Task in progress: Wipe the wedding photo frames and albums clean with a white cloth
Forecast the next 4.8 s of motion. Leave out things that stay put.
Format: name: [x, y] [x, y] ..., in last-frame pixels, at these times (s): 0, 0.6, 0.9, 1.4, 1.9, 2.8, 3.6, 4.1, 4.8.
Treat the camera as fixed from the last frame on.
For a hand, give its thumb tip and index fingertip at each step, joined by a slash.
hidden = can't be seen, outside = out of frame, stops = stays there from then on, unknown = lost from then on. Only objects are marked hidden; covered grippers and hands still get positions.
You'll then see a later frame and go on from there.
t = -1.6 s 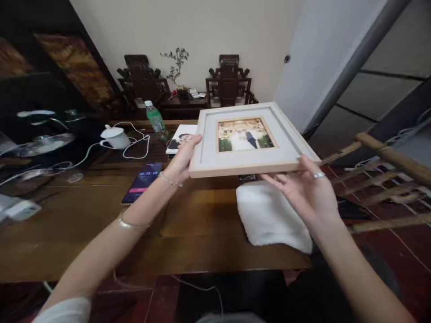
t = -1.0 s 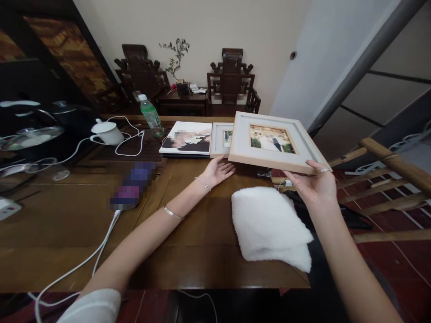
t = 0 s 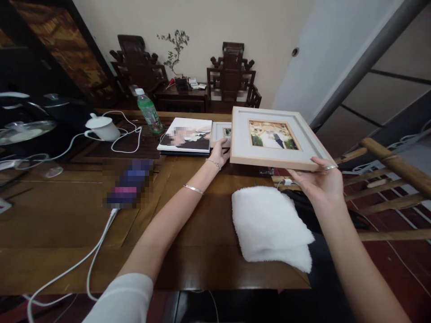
wooden frame with golden-toned wedding photo: [273, 137] [312, 117] [291, 118] [245, 138] [238, 139] stops
wooden frame with green garden wedding photo: [226, 132] [234, 122] [202, 167] [195, 202] [198, 198] [198, 197] [195, 195] [202, 194] [215, 196]
fluffy white cloth: [269, 226] [269, 226] [269, 226] [269, 226] [269, 226] [269, 226] [275, 212] [273, 200] [269, 182]
right hand: [309, 160]/[310, 149] [366, 155]/[376, 137] [341, 145]/[340, 128] [273, 146]/[274, 141] [259, 150]/[269, 145] [272, 187]/[273, 171] [276, 227]/[276, 232] unknown

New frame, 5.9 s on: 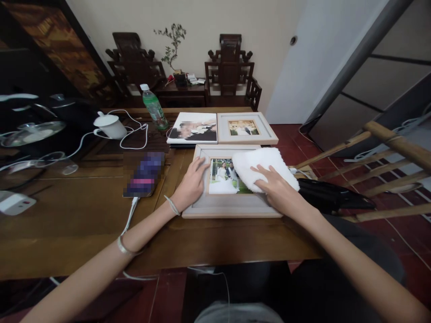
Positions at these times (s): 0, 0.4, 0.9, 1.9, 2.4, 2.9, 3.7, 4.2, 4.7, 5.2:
fluffy white cloth: [263, 168] [262, 165] [223, 147] [274, 183] [263, 156] [265, 203] [262, 178] [255, 168] [255, 176] [252, 166]
right hand: [272, 189]/[252, 187] [271, 182]/[250, 175] [217, 161]/[210, 161] [281, 203]/[255, 196] [264, 170]/[248, 167] [277, 227]/[247, 222] [266, 197]/[245, 193] [257, 185]/[236, 179] [258, 193]/[238, 190] [260, 184]/[234, 179]

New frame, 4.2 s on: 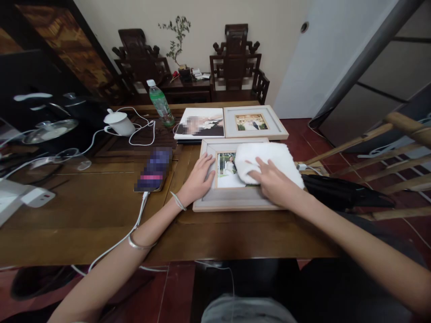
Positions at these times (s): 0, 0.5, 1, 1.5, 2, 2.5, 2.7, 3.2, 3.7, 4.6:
fluffy white cloth: [265, 163] [265, 171] [262, 161] [262, 174] [248, 164] [247, 184] [236, 191] [234, 154] [276, 187] [296, 180]
left hand: [215, 171]/[217, 159] [215, 170]/[216, 159] [216, 172]/[216, 159] [216, 171]/[215, 159] [213, 170]/[217, 158] [215, 167]/[216, 158] [209, 162]/[213, 152] [211, 164]/[210, 149] [213, 170]/[215, 158] [207, 174]/[217, 160]
right hand: [267, 181]/[245, 174] [269, 188]/[247, 185] [271, 179]/[243, 175] [268, 195]/[242, 190] [250, 179]/[228, 175] [249, 205]/[225, 201] [233, 213]/[216, 209] [213, 172]/[210, 167] [256, 209]/[249, 205] [296, 202]/[276, 198]

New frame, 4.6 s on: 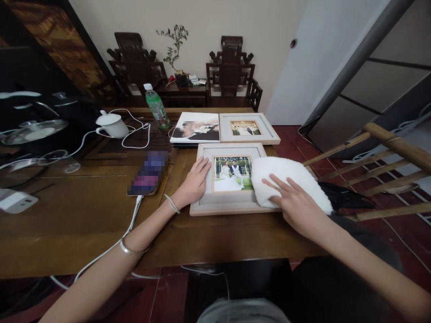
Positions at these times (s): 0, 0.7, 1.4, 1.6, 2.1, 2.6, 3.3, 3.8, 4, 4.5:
fluffy white cloth: [286, 183] [297, 193] [282, 171] [288, 189] [228, 146] [273, 146] [268, 183] [258, 160] [267, 185] [255, 157]
right hand: [287, 204]/[269, 201] [302, 218]/[281, 215] [286, 188]/[268, 188] [300, 208]/[274, 204] [222, 159]/[213, 158] [267, 156]/[255, 155] [274, 202]/[250, 200] [256, 177]/[242, 174] [268, 204]/[246, 202] [255, 175]/[236, 166]

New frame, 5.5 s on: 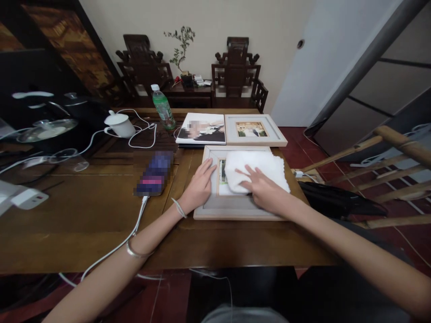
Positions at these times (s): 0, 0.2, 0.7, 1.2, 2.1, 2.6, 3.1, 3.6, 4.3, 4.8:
fluffy white cloth: [255, 172] [252, 148] [251, 203] [239, 157] [236, 176] [238, 169] [230, 194] [258, 200] [292, 201] [245, 202]
left hand: [209, 178]/[219, 166] [211, 177]/[217, 166] [211, 177]/[218, 166] [213, 175]/[217, 162] [213, 169]/[213, 158] [213, 168]/[213, 157] [207, 164]/[214, 158] [217, 179]/[215, 162] [209, 181]/[219, 167] [214, 180]/[221, 168]
right hand: [259, 190]/[235, 185] [252, 164]/[235, 162] [257, 224]/[230, 226] [233, 172]/[223, 170] [226, 197]/[215, 194] [219, 188]/[215, 185] [205, 219]/[203, 207] [246, 232]/[233, 223] [289, 226]/[266, 224] [233, 229]/[222, 223]

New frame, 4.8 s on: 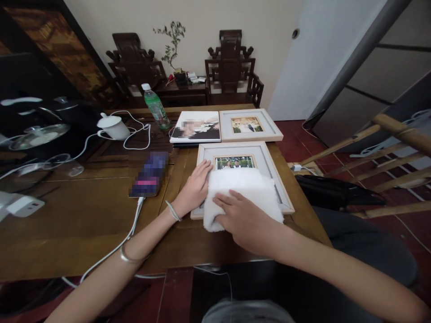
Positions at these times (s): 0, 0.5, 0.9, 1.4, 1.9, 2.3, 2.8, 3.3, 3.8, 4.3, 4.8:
fluffy white cloth: [241, 198] [308, 195] [283, 156] [300, 187] [249, 137] [236, 142] [285, 156] [268, 190] [258, 152] [265, 199] [256, 151]
right hand: [230, 226]/[219, 221] [302, 216]/[283, 212] [279, 170]/[268, 171] [298, 208]/[275, 204] [246, 154]/[235, 153] [226, 155]/[223, 156] [280, 170]/[268, 170] [285, 206]/[253, 209] [257, 169]/[245, 168] [274, 222]/[249, 220] [255, 167]/[241, 165]

